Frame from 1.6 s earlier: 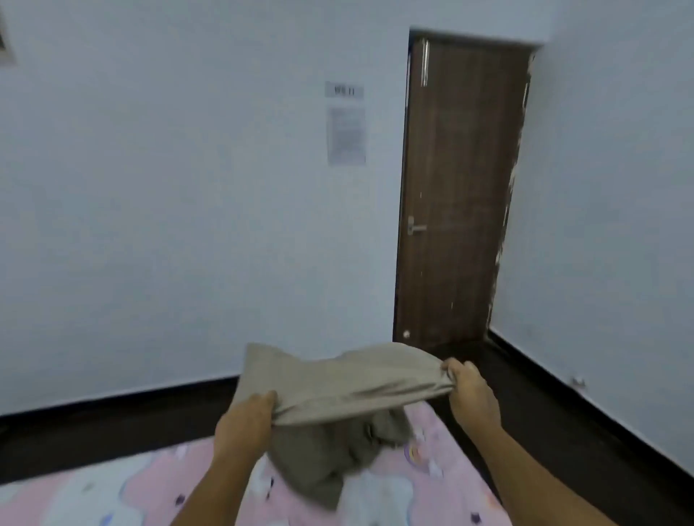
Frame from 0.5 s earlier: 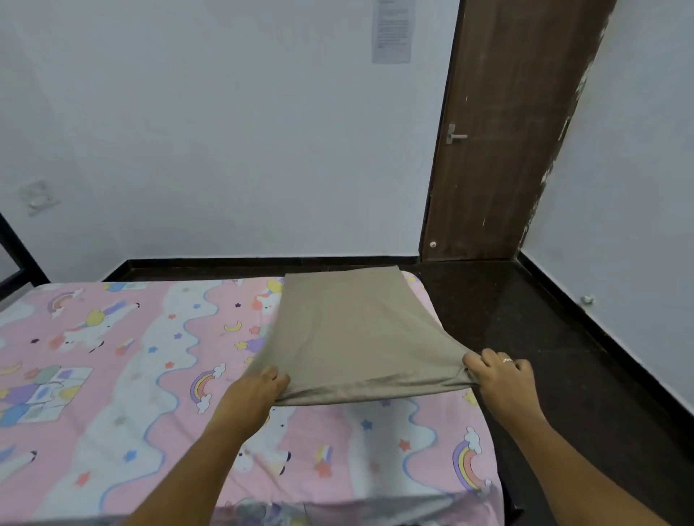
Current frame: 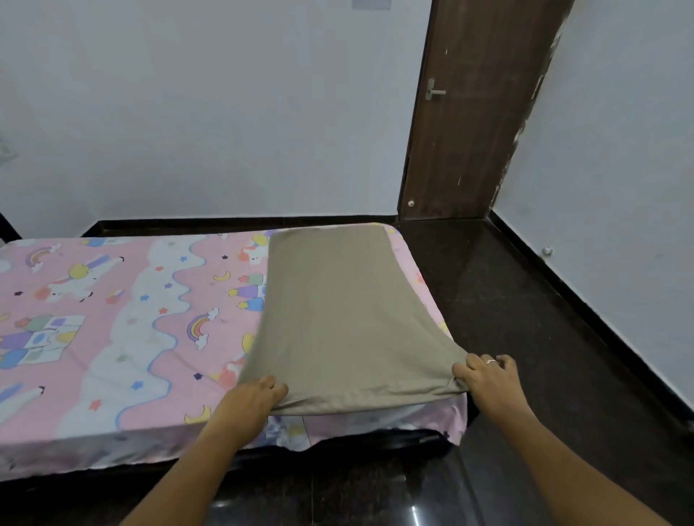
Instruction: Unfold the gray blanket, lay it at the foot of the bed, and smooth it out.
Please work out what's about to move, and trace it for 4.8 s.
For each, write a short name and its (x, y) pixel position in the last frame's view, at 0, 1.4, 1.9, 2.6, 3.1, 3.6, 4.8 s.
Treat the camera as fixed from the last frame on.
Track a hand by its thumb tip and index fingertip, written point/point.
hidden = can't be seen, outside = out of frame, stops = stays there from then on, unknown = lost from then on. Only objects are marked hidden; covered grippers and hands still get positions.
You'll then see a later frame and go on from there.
gray striped blanket: (338, 309) (358, 322) (333, 311) stops
left hand: (245, 441)/(269, 411) (334, 465)/(334, 468) (450, 361)/(446, 360) (464, 258)/(467, 258) (448, 216)/(445, 217) (442, 197)/(444, 192) (382, 201)/(383, 198)
right hand: (475, 385)/(471, 388) (478, 451)/(451, 441) (500, 367)/(482, 362) (494, 255)/(483, 251) (469, 213)/(460, 211) (453, 183)/(445, 185) (361, 176)/(358, 181)

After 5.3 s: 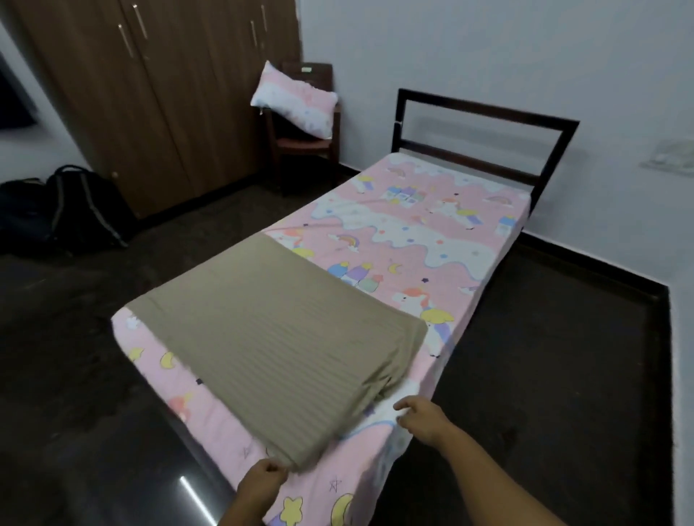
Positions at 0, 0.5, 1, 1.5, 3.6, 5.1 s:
gray striped blanket: (282, 331) (282, 331) (282, 331) (288, 323) (291, 340) (306, 346)
left hand: (293, 474)/(288, 478) (326, 517)/(320, 508) (323, 448)/(275, 453) (327, 448)/(321, 439) outside/(385, 512) (352, 477)/(349, 475)
right hand: (401, 420)/(395, 410) (420, 417)/(412, 411) (386, 396)/(387, 399) (380, 377)/(373, 379) (371, 379)/(358, 370) (393, 407)/(390, 389)

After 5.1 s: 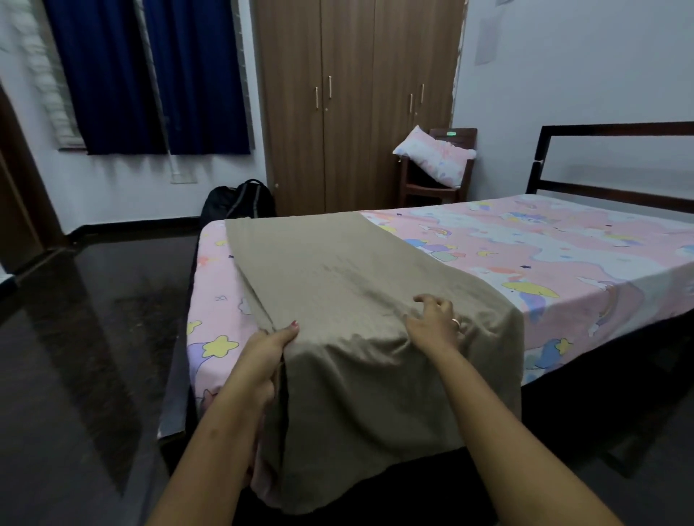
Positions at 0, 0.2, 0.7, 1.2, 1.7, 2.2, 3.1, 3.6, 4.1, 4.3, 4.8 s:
gray striped blanket: (347, 287) (337, 285) (333, 290) (345, 291) (348, 288) (352, 287) (352, 278) (344, 283) stops
left hand: (301, 319)/(302, 329) (265, 329)/(269, 327) (255, 357)/(231, 378) (352, 331)/(327, 295) (419, 350)/(401, 311) (456, 363)/(440, 318) (351, 313)/(350, 297) (325, 324)/(313, 310) (331, 327)/(317, 309) (337, 327)/(319, 308) (287, 353)/(277, 360)
right hand: (408, 315)/(413, 299) (358, 304)/(360, 290) (328, 328)/(334, 315) (443, 312)/(474, 304) (490, 322)/(494, 319) (532, 319)/(548, 297) (373, 296)/(370, 287) (446, 312)/(444, 302) (339, 330)/(335, 316) (427, 310)/(425, 299) (291, 336)/(293, 327)

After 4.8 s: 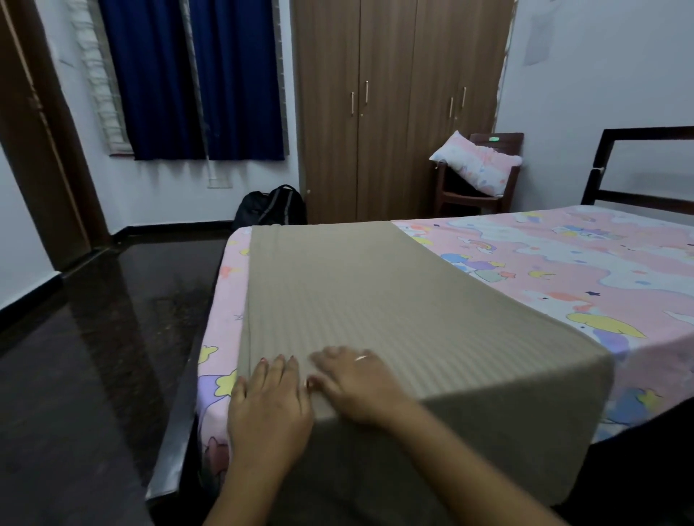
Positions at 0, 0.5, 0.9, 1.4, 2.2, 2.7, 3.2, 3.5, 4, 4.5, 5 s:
gray striped blanket: (374, 306) (374, 306) (376, 304) (374, 303) (377, 302) (359, 304) (343, 286) (364, 284) (366, 280) (335, 269) (329, 261)
left hand: (304, 395)/(294, 398) (286, 384)/(275, 372) (293, 341)/(280, 321) (297, 342)/(280, 319) (286, 346)/(270, 325) (268, 332)/(263, 310) (259, 308)/(260, 290) (280, 304)/(285, 304) (360, 307)/(358, 326) (295, 333)/(297, 341) (218, 271)/(236, 258)
right hand: (311, 372)/(314, 359) (461, 345)/(456, 332) (364, 336)/(374, 328) (457, 325)/(462, 315) (296, 334)/(291, 319) (277, 345)/(271, 326) (264, 315)/(260, 296) (279, 307)/(279, 296) (458, 299)/(473, 301) (359, 297)/(391, 297) (304, 253)/(322, 262)

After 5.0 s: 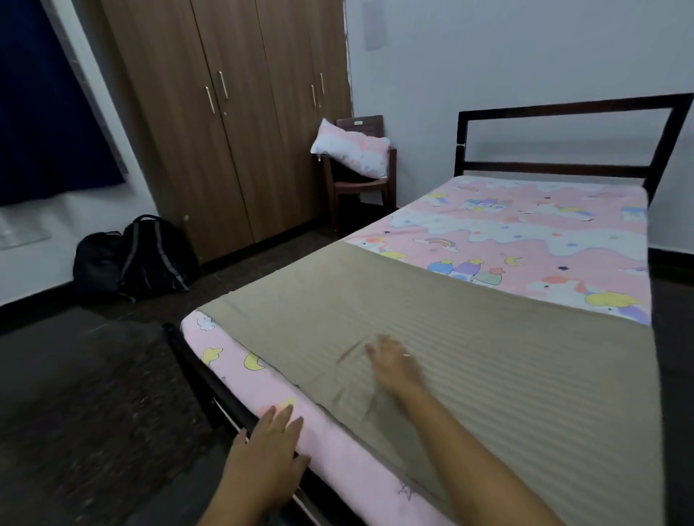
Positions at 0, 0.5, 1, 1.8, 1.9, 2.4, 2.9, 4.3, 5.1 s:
gray striped blanket: (434, 352) (428, 329) (406, 348) (413, 341) (411, 340) (391, 337) (358, 329) (366, 322) (400, 321)
left hand: (312, 443)/(307, 402) (378, 368)/(365, 344) (315, 390)/(317, 380) (330, 340)/(323, 331) (332, 346)/(323, 331) (296, 333)/(300, 320) (250, 320)/(253, 309) (304, 295)/(316, 280) (374, 285)/(387, 277)
right hand: (367, 345)/(378, 342) (414, 353)/(430, 352) (342, 357)/(354, 340) (394, 335)/(406, 324) (410, 339)/(422, 323) (319, 332)/(341, 318) (328, 329)/(356, 327) (382, 301)/(402, 297) (465, 300)/(482, 297)

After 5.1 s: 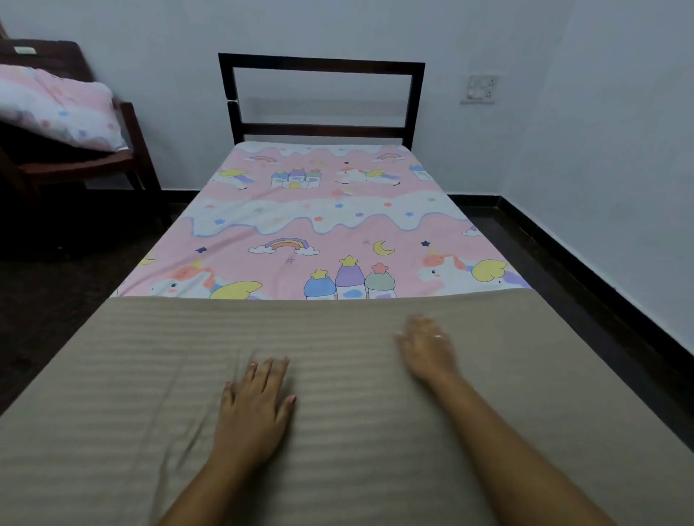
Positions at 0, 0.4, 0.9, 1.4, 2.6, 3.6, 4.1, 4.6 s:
gray striped blanket: (342, 418) (330, 400) (314, 405) (299, 427) (253, 495) (212, 510) (186, 510) (202, 494)
left hand: (289, 394)/(282, 350) (260, 392)/(252, 353) (131, 423)/(125, 379) (75, 480)/(83, 421) outside outside outside outside
right hand: (400, 333)/(409, 318) (394, 320)/(415, 306) (143, 367)/(153, 348) (145, 452)/(178, 433) outside outside outside outside

